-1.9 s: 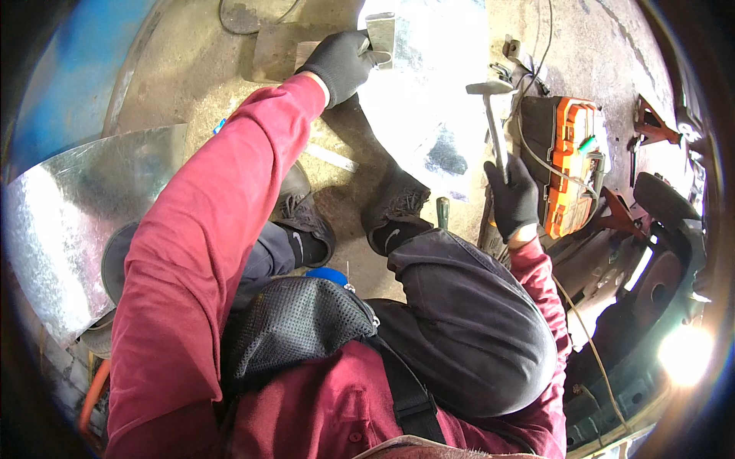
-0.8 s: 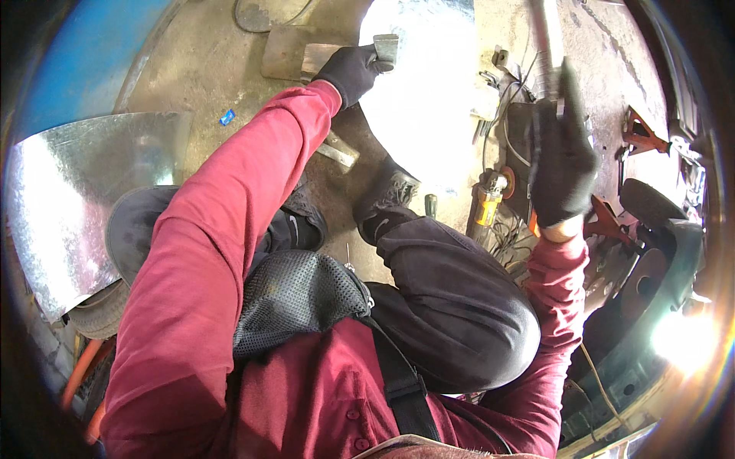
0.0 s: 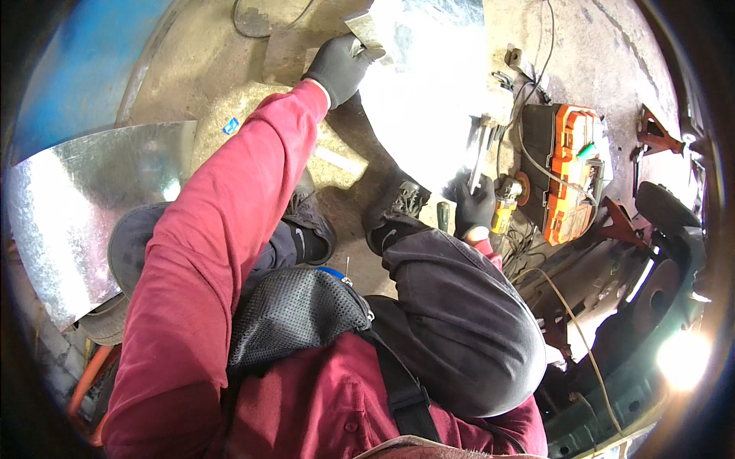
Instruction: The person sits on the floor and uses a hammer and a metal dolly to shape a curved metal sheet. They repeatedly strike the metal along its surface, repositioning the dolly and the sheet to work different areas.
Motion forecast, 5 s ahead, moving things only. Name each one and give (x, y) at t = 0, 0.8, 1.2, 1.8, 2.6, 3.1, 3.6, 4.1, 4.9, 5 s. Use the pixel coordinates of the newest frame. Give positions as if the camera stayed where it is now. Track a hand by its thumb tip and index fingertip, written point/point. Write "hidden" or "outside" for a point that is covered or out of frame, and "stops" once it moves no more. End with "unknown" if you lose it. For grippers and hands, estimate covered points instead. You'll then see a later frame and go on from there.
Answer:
metal-handled hammer: (479, 155) (476, 145) (499, 70) (488, 52) (493, 51) hidden (540, 50) (501, 62) (463, 148) (476, 138)
flat steel dolly bar: (366, 33) (372, 32) (394, 38) (386, 40) (375, 33) (403, 32) (385, 33) (404, 39) (386, 40) (386, 40)
left hand: (384, 50)/(379, 50) (384, 50)/(379, 44) (394, 55)/(387, 49) (388, 55)/(385, 51) (392, 54)/(384, 49) (400, 51)/(393, 45) (401, 53)/(390, 52) (404, 57)/(397, 51) (394, 57)/(381, 55) (394, 57)/(383, 56)
right hand: (461, 180)/(469, 175) (462, 173)/(473, 163) (502, 127)/(513, 95) (500, 115)/(499, 79) (505, 103)/(516, 58) (615, 81)/(627, 40) (548, 78)/(558, 39) (508, 109)/(516, 88) (461, 181)/(467, 172) (470, 174)/(479, 161)

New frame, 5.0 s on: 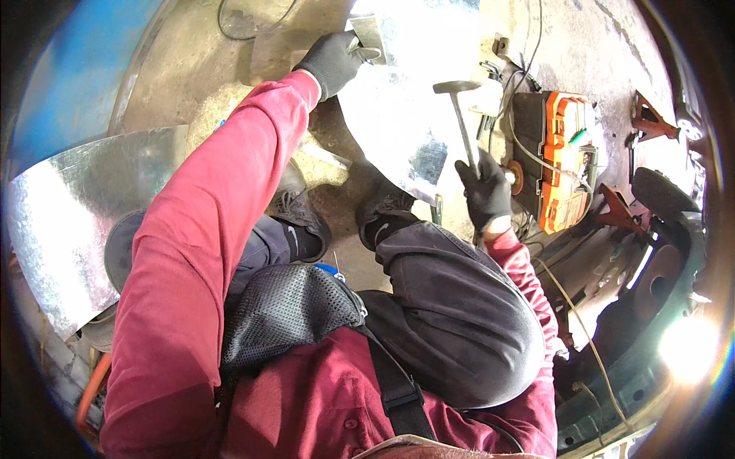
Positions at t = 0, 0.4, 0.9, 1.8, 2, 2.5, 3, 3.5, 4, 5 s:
metal-handled hammer: (464, 129) (620, 26) (526, 23) (639, 98) (461, 95) (681, 94) (467, 145) (481, 152) (480, 136) (481, 109)
flat steel dolly bar: (369, 36) (389, 40) (380, 36) (413, 46) (400, 43) (409, 48) (364, 43) (363, 95) (340, 97) (317, 79)
half-round galvanized metal sheet: (413, 80) (419, 82) (419, 82) (419, 82) (419, 82) (419, 82) (412, 82) (410, 97) (391, 97) (370, 92)
left hand: (377, 51)/(366, 51) (385, 53)/(380, 47) (388, 55)/(380, 52) (398, 58)/(392, 52) (392, 58)/(391, 54) (402, 63)/(397, 58) (377, 62)/(370, 60) (374, 112)/(366, 107) (357, 116)/(353, 120) (340, 91)/(333, 87)
right hand: (459, 165)/(468, 152) (580, 104)/(599, 60) (537, 92)/(554, 48) (556, 130)/(577, 87) (485, 141)/(485, 100) (602, 126)/(632, 87) (460, 174)/(470, 172) (471, 184)/(471, 180) (474, 170)/(475, 167) (479, 139)/(487, 134)

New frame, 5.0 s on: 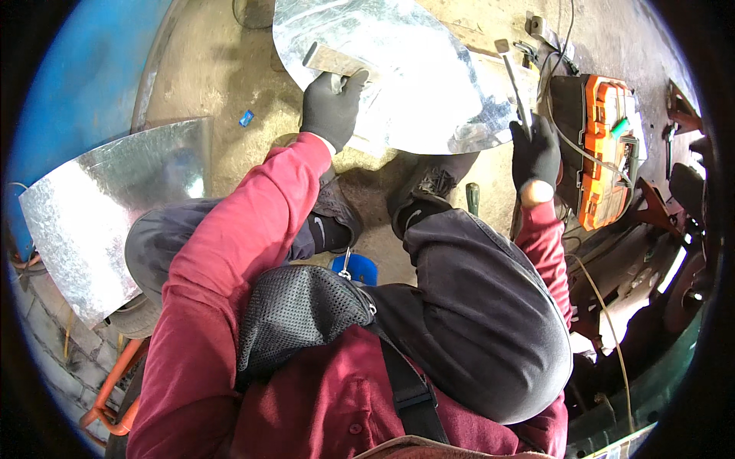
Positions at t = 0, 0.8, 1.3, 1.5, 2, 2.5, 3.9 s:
metal-handled hammer: (517, 92) (598, 90) (598, 346) (578, 288) (561, 159) (530, 73) (513, 3)
flat steel dolly bar: (338, 63) (369, 46) (350, 42) (355, 49) (333, 50) (348, 39) (362, 30)
left hand: (363, 74)/(356, 70) (386, 66)/(374, 74) (373, 58)/(366, 62) (374, 64)/(363, 69) (363, 61)/(355, 55) (368, 58)/(356, 61) (378, 50)/(366, 54)
right hand: (516, 124)/(524, 119) (612, 179)/(620, 125) (546, 398)/(583, 363) (546, 354)/(575, 315) (560, 234)/(569, 196) (548, 164)/(558, 117) (521, 110)/(532, 24)

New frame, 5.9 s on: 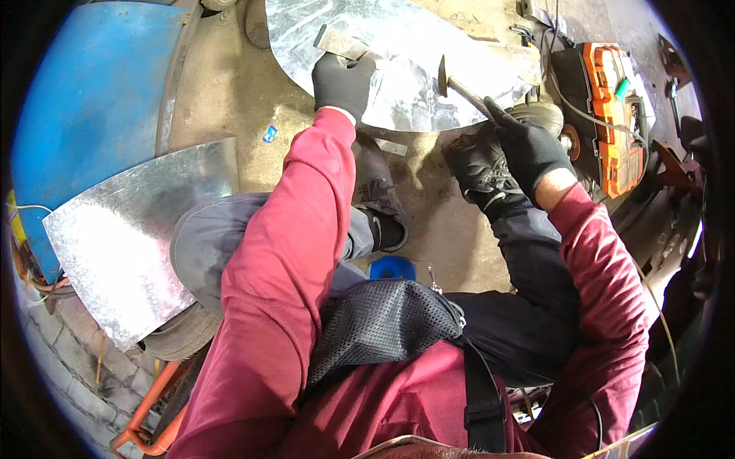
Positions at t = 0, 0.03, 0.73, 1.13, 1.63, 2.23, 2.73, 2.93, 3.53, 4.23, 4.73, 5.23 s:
metal-handled hammer: (473, 100) (475, 100) (496, 113) (500, 115) (478, 54) (471, 80) outside (438, 12) hidden hidden hidden (466, 3)
flat steel dolly bar: (343, 45) (343, 44) (343, 29) (347, 31) (365, 30) (357, 27) (370, 26) (363, 27) (373, 21) stops
left hand: (374, 57)/(367, 52) (374, 55)/(367, 50) (371, 39)/(365, 38) (374, 45)/(365, 46) (382, 45)/(372, 50) (380, 44)/(371, 43) (385, 42)/(375, 42) (384, 43)/(373, 43) (385, 38)/(370, 40) (391, 39)/(383, 34) stops
right hand: (505, 139)/(490, 104) (505, 139)/(491, 104) (517, 145)/(510, 114) (523, 147)/(514, 117) (517, 107)/(503, 62) (510, 122)/(491, 80) (503, 65)/(478, 15) (497, 74)/(473, 23) (507, 37)/outside (515, 59)/(495, 12) (540, 28)/outside (514, 63)/(493, 11)

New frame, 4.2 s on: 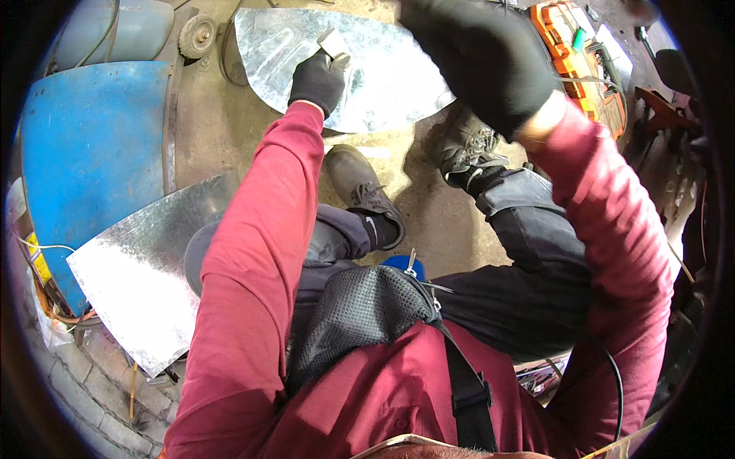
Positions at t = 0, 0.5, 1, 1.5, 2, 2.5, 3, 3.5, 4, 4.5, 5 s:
metal-handled hammer: hidden hidden (374, 12) (378, 29) (428, 1) (423, 12) (419, 21) outside outside (408, 35) (432, 29)
flat steel dolly bar: (334, 45) (332, 45) (329, 44) (342, 49) (342, 44) (339, 39) (347, 32) (350, 32) (357, 28) (369, 33) (356, 29)
left hand: (346, 59)/(339, 56) (341, 60)/(337, 56) (344, 56)/(339, 54) (349, 58)/(344, 53) (346, 57)/(340, 57) (346, 52)/(343, 54) (353, 47)/(334, 53) (355, 46)/(347, 51) (359, 43)/(352, 46) (365, 49)/(353, 53) (349, 50)/(347, 50)
right hand: (421, 45)/(389, 13) (429, 10)/outside (432, 48)/(397, 11) (430, 57)/(392, 14) (427, 44)/(394, 4) (438, 9)/outside (456, 69)/(448, 21) outside (457, 47)/outside (430, 72)/(422, 28) (447, 73)/(446, 39)

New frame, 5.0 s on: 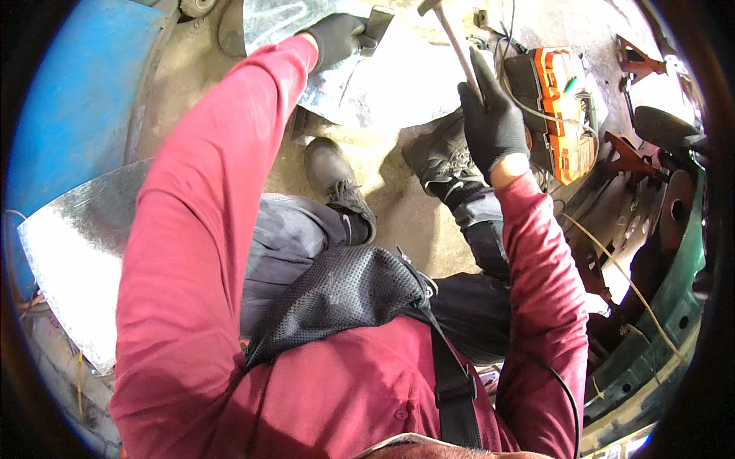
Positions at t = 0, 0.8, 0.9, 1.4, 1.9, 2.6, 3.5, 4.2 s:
metal-handled hammer: (461, 52) (419, 101) (410, 98) (385, 79) (387, 84) (366, 4) (370, 21) (367, 46)
flat steel dolly bar: (377, 28) (268, 53) (267, 50) (256, 77) (248, 66) (286, 62) (285, 65) (300, 63)
half-round galvanized metal sheet: (370, 64) (366, 64) (362, 63) (332, 52) (322, 43) (328, 36) stops
left hand: (364, 46)/(360, 45) (296, 57)/(289, 54) (296, 53)/(287, 51) (278, 77)/(278, 74) (272, 63)/(272, 64) (301, 67)/(296, 74) (304, 67)/(298, 74) (306, 62)/(296, 74)
right hand: (463, 95)/(469, 64) (420, 133)/(427, 113) (411, 130)/(417, 112) (384, 108)/(390, 95) (389, 116)/(399, 108) (414, 43)/(393, 2) (422, 62)/(397, 20) (413, 75)/(379, 41)

